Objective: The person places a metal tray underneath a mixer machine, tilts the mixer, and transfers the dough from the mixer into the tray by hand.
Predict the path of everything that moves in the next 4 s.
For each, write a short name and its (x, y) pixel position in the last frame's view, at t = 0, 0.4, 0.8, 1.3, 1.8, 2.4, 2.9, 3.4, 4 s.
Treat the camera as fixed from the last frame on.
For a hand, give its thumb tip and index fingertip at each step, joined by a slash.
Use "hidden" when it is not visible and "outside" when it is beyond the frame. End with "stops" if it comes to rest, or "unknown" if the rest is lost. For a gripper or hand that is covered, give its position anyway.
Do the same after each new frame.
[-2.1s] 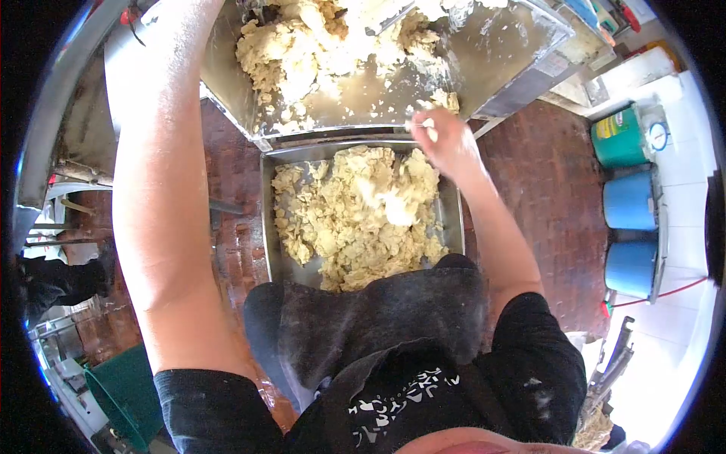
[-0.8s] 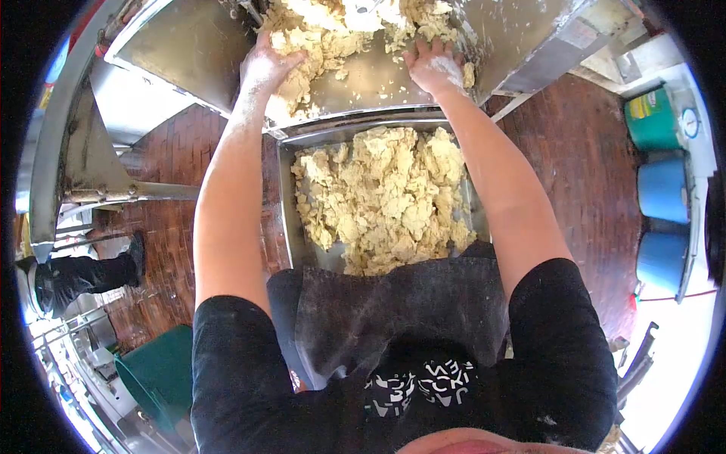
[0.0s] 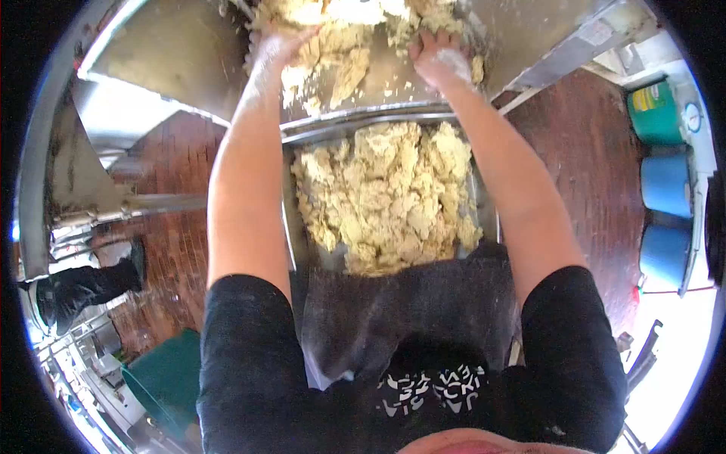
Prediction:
pale yellow dough: (335, 40) (334, 71) (333, 18) (344, 20) (348, 18) (341, 26) (347, 25) (350, 30) (341, 68)
left hand: (312, 31)/(261, 17) (334, 85)/(315, 63) (319, 19)/(274, 3) (309, 3)/outside outside (316, 55)/(291, 32) outside (345, 19)/(313, 8) (336, 48)/(332, 35)

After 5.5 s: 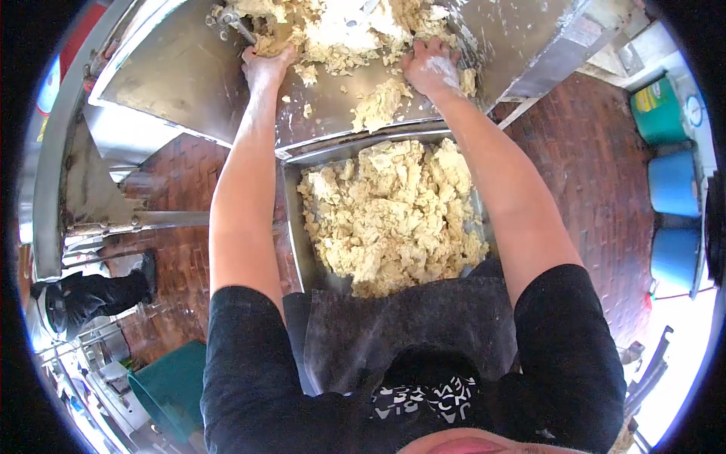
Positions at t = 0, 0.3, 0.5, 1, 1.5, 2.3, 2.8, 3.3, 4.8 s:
pale yellow dough: (335, 34) (344, 31) (344, 34) (337, 51) (354, 46) (395, 124) (348, 26) (347, 29) (355, 32)
left hand: (294, 48)/(251, 50) (290, 35)/(252, 50) (293, 42)/(261, 52) (312, 74)/(295, 65) (354, 60)/(321, 47) (395, 168)/(374, 130) (339, 50)/(294, 39) (336, 37)/(306, 31) (377, 82)/(367, 71)

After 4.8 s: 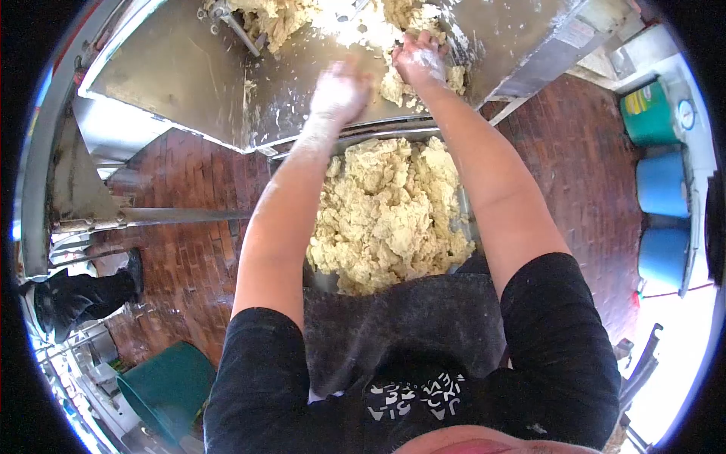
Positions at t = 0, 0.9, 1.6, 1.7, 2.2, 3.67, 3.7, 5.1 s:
pale yellow dough: (346, 28) (339, 16) (305, 10) (305, 10) (311, 3) hidden hidden hidden
left hand: (366, 79)/(356, 67) (303, 90)/(288, 77) (300, 90)/(288, 79) (300, 90)/(287, 79) (303, 93)/(288, 78) (299, 96)/(285, 81) stops
right hand: (398, 50)/(409, 36) (362, 31)/(382, 2) (377, 57)/(392, 31) (357, 9)/outside (332, 2)/(338, 1) unknown

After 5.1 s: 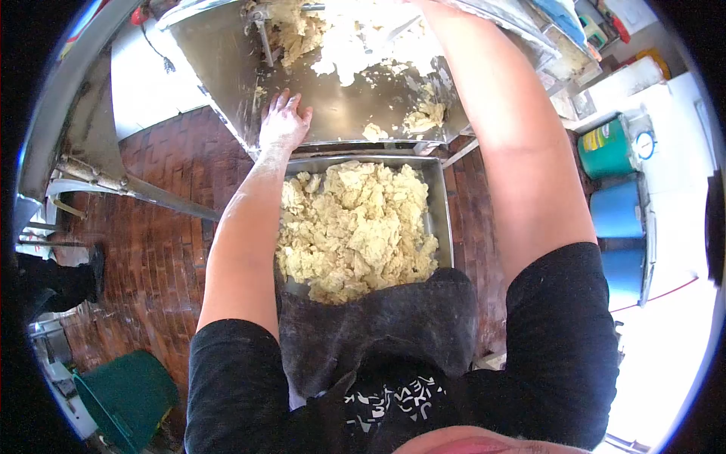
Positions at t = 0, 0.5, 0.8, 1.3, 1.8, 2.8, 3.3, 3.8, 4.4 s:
pale yellow dough: hidden hidden hidden (364, 84) (374, 109) (357, 237) (374, 40) (374, 40) (380, 49)
left hand: (306, 110)/(295, 94) (306, 110)/(294, 95) (304, 110)/(293, 94) (319, 103)/(300, 74) (353, 96)/(333, 71) (426, 306)/(430, 289) (320, 104)/(304, 119) outside outside

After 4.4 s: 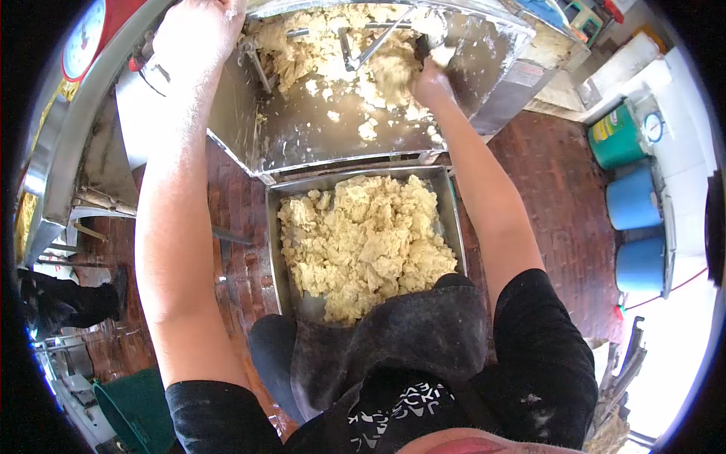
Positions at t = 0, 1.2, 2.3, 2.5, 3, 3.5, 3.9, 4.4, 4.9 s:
pale yellow dough: (363, 66) (349, 96) (370, 108) (378, 171) (341, 91) (337, 90) (330, 87) (330, 87) (325, 75)
left hand: outside outside outside/(214, 1) outside/(215, 3) outside/(233, 10) unknown
right hand: (406, 80)/(425, 65) (325, 253)/(316, 230) (380, 117)/(378, 101) (375, 163)/(366, 144) (372, 74)/(390, 63) unknown

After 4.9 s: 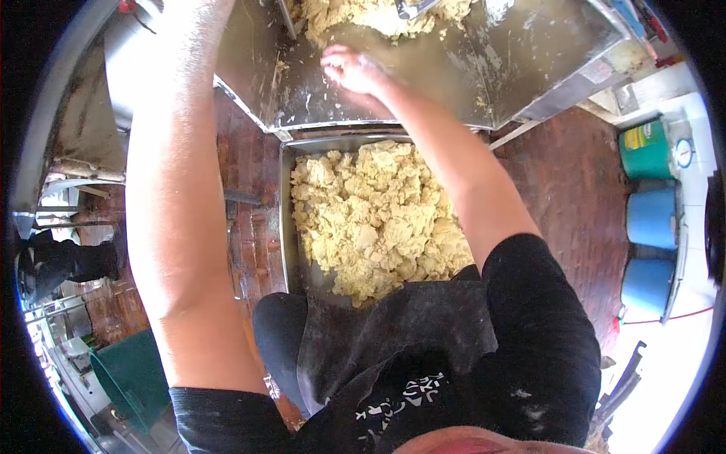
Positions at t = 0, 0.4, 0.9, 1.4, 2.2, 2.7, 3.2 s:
pale yellow dough: (369, 20) outside outside outside outside (388, 25) (423, 103)
right hand: (324, 70)/(324, 62) (356, 227)/(350, 228) unknown

